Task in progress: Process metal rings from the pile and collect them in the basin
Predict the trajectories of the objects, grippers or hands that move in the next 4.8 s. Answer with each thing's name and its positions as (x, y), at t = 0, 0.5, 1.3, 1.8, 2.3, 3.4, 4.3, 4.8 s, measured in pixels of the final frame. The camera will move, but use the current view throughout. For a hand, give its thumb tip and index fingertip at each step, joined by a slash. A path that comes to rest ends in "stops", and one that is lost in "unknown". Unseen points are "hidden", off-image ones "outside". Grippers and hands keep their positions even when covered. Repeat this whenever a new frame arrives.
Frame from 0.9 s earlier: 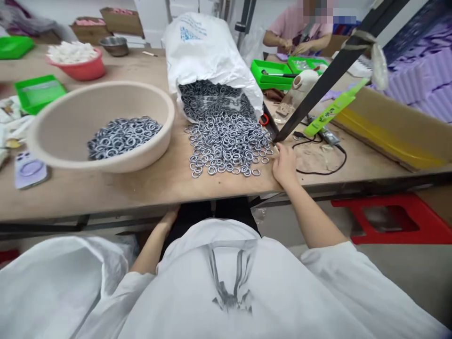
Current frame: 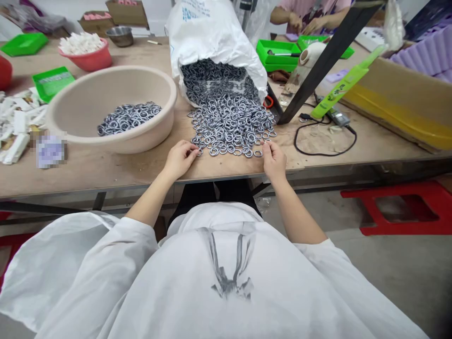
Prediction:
left hand: (197, 152)/(198, 152) (195, 147)/(195, 148) (197, 149)/(197, 152) (198, 150)/(197, 152) (199, 151)/(199, 153) (194, 143)/(194, 147) (194, 147)/(192, 148) (193, 142)/(194, 148)

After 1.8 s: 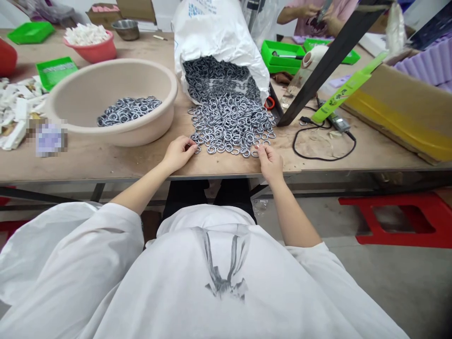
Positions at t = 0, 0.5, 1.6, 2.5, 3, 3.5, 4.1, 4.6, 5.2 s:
small cream-handled knife: (266, 147) (264, 148) hidden hidden (259, 148) (235, 144) (224, 148) (226, 148) (222, 157)
handful of metal rings: hidden hidden (191, 141) (192, 140) (191, 138) (222, 154) (214, 153) stops
left hand: (195, 147)/(195, 149) (197, 148)/(196, 150) (193, 139)/(192, 144) (192, 143)/(190, 144) (191, 139)/(192, 145) (221, 160)/(223, 165) (219, 159)/(218, 164) stops

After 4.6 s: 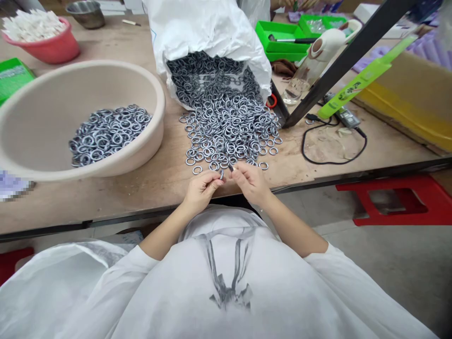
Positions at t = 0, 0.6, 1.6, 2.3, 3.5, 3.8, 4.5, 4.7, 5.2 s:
small cream-handled knife: (234, 171) (230, 181) (230, 164) (237, 155) (223, 178) (226, 171) (230, 162) (227, 167) (221, 180)
handful of metal rings: (221, 175) (223, 177) (199, 171) (202, 177) (214, 178) (221, 182) (199, 181) (214, 170) (210, 180)
left hand: (224, 181)/(223, 185) (224, 183)/(223, 185) (200, 173)/(204, 184) (211, 173)/(204, 164) (216, 166)/(216, 182) (224, 176)/(219, 193) (206, 166)/(202, 171) (216, 167)/(216, 174) (212, 167)/(212, 182)
right hand: (231, 170)/(231, 181) (224, 184)/(233, 192) (224, 168)/(228, 164) (224, 156)/(228, 164) (219, 180)/(224, 188) (222, 169)/(229, 181) (225, 163)/(224, 164) (217, 168)/(218, 173) (217, 182)/(223, 189)

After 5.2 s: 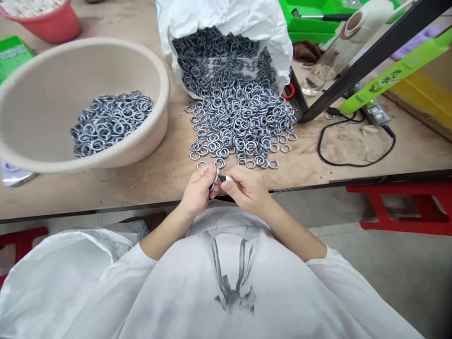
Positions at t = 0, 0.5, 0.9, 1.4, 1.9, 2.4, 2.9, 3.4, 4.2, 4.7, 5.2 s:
small cream-handled knife: (227, 179) (245, 160) (245, 164) (242, 164) (237, 179) (238, 178) (228, 185) (237, 169) (242, 168) (234, 176) (228, 183)
handful of metal rings: (215, 179) (214, 184) (205, 181) (221, 173) (220, 178) (222, 190) (215, 189) (219, 191) (222, 183) (219, 186) (216, 183)
left hand: (218, 165)/(217, 180) (218, 172)/(215, 189) (209, 162)/(212, 170) (225, 171)/(222, 170) (222, 172)/(223, 176) (227, 176)/(224, 185) (222, 172)/(218, 183) (226, 180)/(221, 190) (216, 171)/(223, 178) (228, 173)/(224, 186) (220, 168)/(216, 184)
right hand: (222, 182)/(228, 189) (234, 162)/(239, 167) (234, 163)/(236, 169) (232, 163)/(231, 172) (223, 181)/(215, 171) (223, 184)/(224, 173) (224, 189)/(228, 192) (232, 171)/(230, 173) (232, 168)/(233, 182) (216, 187)/(223, 175) (223, 185)/(228, 191)

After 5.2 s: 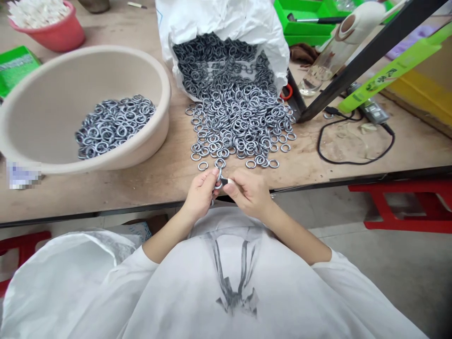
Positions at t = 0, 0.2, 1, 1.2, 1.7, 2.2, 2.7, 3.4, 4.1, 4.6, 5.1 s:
small cream-handled knife: (229, 182) (227, 182) (224, 159) (238, 153) (239, 165) (241, 164) (227, 181) (238, 167) (245, 169) (245, 173) (250, 162)
handful of metal rings: (218, 183) (217, 183) (189, 179) (191, 181) (221, 183) (219, 185) (217, 184) (219, 182) (221, 182) (224, 184) (224, 179)
left hand: (221, 167)/(217, 183) (222, 168)/(217, 183) (189, 157)/(190, 177) (195, 162)/(194, 172) (226, 168)/(229, 184) (225, 172)/(221, 183) (222, 174)/(216, 183) (221, 174)/(220, 181) (225, 171)/(225, 177) (233, 174)/(227, 184) (232, 170)/(227, 179)
right hand: (224, 184)/(229, 190) (221, 187)/(227, 192) (221, 161)/(222, 162) (226, 152)/(228, 159) (227, 166)/(225, 171) (233, 166)/(229, 172) (221, 187)/(233, 192) (228, 172)/(226, 166) (231, 171)/(226, 171) (230, 177)/(223, 172) (238, 162)/(230, 160)

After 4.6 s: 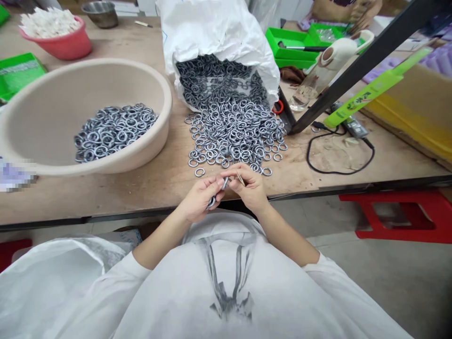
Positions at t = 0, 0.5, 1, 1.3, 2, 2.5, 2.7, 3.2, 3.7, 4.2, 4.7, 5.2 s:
small cream-handled knife: (240, 179) (245, 169) (228, 184) (226, 187) (227, 190) (245, 169) (231, 184) (249, 174) (246, 172) (247, 173) (233, 173) (241, 171)
single metal ring: hidden hidden hidden hidden hidden hidden hidden hidden hidden (200, 163) (216, 175) (221, 177)
left hand: (228, 180)/(223, 190) (228, 176)/(223, 185) (223, 175)/(218, 185) (225, 182)/(221, 188) (223, 180)/(219, 188) (224, 184)/(218, 193) (226, 186)/(223, 193) (112, 114)/(113, 122) (196, 167)/(196, 157) (197, 168)/(202, 164) (225, 180)/(221, 167) (226, 171)/(220, 184)
right hand: (226, 183)/(219, 178) (233, 169)/(226, 166) (222, 188)/(229, 194) (219, 190)/(229, 197) (221, 194)/(234, 200) (237, 171)/(238, 180) (217, 192)/(219, 184) (239, 167)/(240, 180) (236, 169)/(241, 181) (237, 169)/(245, 182) (221, 171)/(222, 180) (225, 176)/(225, 170)

